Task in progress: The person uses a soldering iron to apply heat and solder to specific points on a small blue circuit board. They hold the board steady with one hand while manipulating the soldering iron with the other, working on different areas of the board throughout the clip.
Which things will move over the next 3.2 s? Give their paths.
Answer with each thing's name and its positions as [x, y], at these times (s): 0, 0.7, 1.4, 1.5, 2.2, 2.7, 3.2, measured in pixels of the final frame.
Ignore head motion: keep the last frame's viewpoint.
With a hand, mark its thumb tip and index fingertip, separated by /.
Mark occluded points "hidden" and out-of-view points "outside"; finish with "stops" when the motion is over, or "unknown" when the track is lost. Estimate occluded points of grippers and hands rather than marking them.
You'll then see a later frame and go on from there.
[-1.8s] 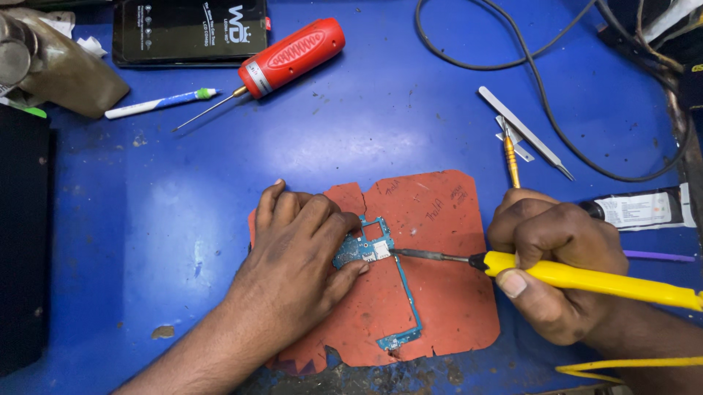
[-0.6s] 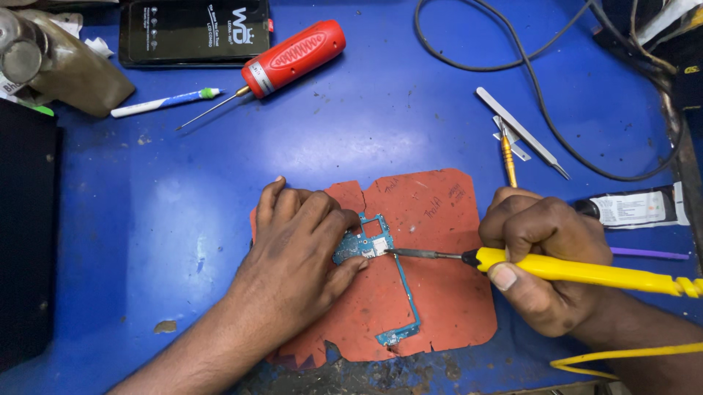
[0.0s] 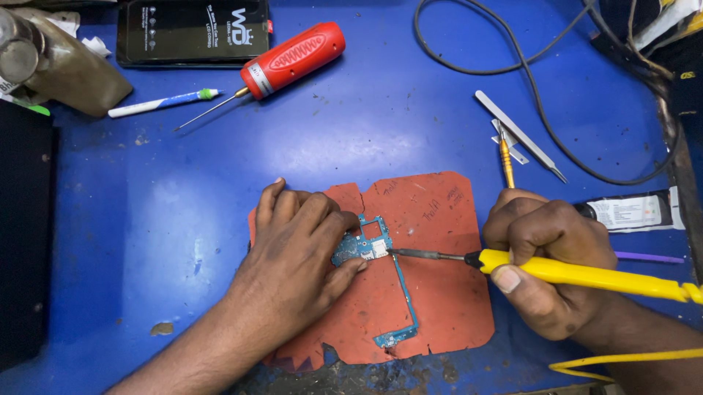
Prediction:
right hand: [495, 266]/[518, 248] [495, 264]/[520, 248] [495, 263]/[517, 248] [494, 263]/[516, 246] [494, 258]/[518, 244] [496, 259]/[519, 244] [506, 257]/[526, 239]

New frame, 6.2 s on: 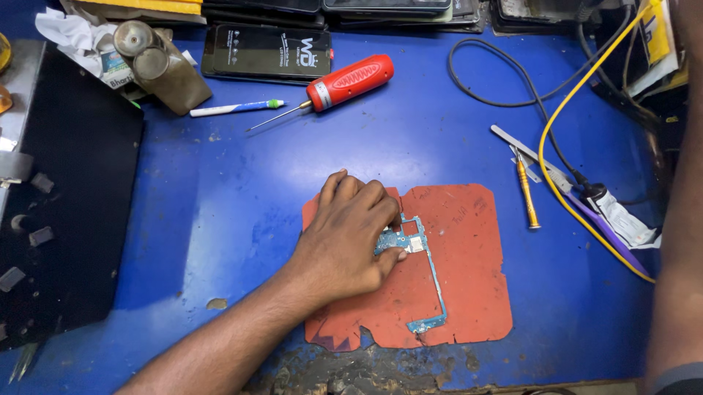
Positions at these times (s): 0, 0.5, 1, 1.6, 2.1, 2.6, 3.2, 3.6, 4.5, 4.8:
yellow soldering iron: hidden hidden hidden [556, 223] [540, 261] [541, 269] stops
small blue circuit board: [409, 247] [409, 247] [410, 244] [405, 259] [407, 265] [417, 282] [418, 283] [419, 278] [420, 271] [420, 271]
left hand: [397, 258]/[390, 222] [396, 259]/[391, 223] [399, 256]/[391, 224] [384, 284]/[378, 229] [382, 292]/[381, 234] [390, 301]/[399, 248] [391, 302]/[395, 250] [393, 299]/[394, 245] [399, 301]/[385, 248] [395, 301]/[383, 248]

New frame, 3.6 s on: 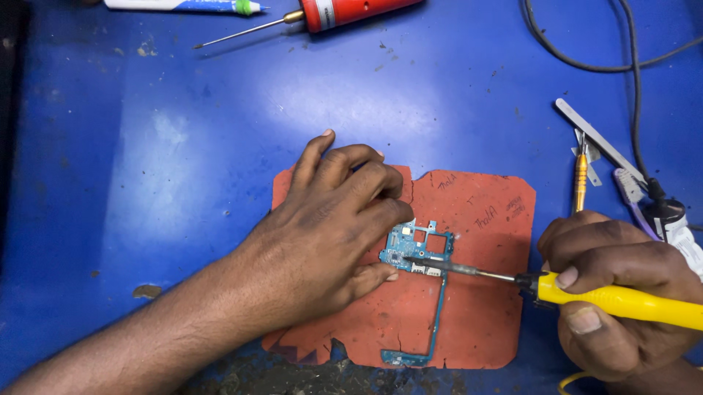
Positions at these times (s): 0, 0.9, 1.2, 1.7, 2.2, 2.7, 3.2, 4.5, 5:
left hand: [388, 283]/[400, 221] [395, 288]/[389, 223] stops
right hand: [573, 298]/[587, 270] [574, 299]/[585, 269] [573, 295]/[587, 266] [572, 293]/[585, 268] [572, 291]/[588, 264] [573, 286]/[587, 257] [565, 288]/[579, 258] [571, 288]/[588, 258] [569, 285]/[586, 256]

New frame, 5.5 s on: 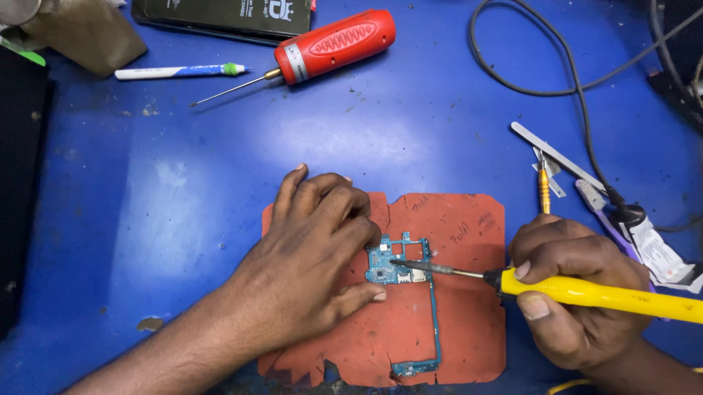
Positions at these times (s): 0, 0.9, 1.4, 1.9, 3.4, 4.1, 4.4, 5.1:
small blue circuit board: [408, 272] [405, 272] [406, 273] [406, 273] [404, 272] [400, 262] [398, 260] [401, 266]
left hand: [379, 303]/[370, 242] [373, 301]/[369, 243] [374, 301]/[370, 241] [374, 301]/[370, 241] [367, 294]/[368, 238] [365, 282]/[372, 229] [358, 276]/[366, 229] [370, 287]/[380, 220]
right hand: [527, 291]/[535, 265] [523, 287]/[533, 262] [527, 287]/[535, 263] [532, 291]/[538, 266] [513, 290]/[519, 271] [489, 287]/[501, 273] [488, 285]/[500, 273] [497, 283]/[519, 270]

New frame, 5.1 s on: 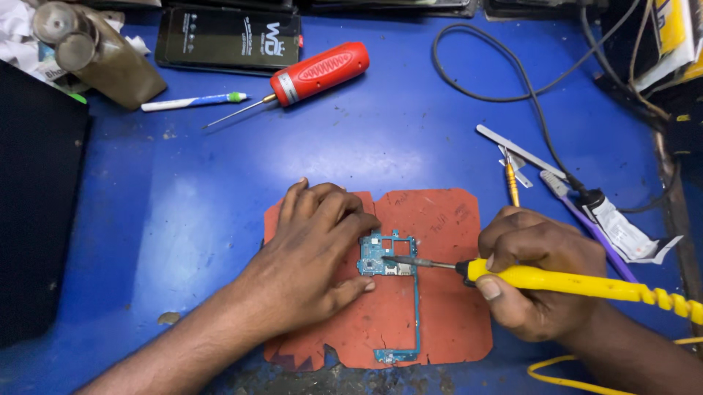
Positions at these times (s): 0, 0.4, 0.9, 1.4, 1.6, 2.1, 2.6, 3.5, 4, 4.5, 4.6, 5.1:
yellow soldering iron: [534, 278] [530, 276] [530, 286] stops
small blue circuit board: [395, 266] [396, 268] [397, 268] [398, 271] [400, 272] [399, 272] [400, 274] [401, 280] [403, 275] stops
left hand: [368, 288]/[373, 225] [367, 287]/[373, 229] [369, 289]/[376, 228] [368, 292]/[376, 233] [370, 293]/[378, 234] [368, 292]/[376, 235] [366, 294]/[376, 237] [368, 297]/[381, 242] [366, 295]/[370, 240] stops
right hand: [480, 272]/[497, 258] [481, 273]/[499, 267] [485, 283]/[506, 266] [488, 286]/[508, 267] [489, 286]/[509, 267] [492, 286]/[514, 267] [499, 290]/[522, 269] stops

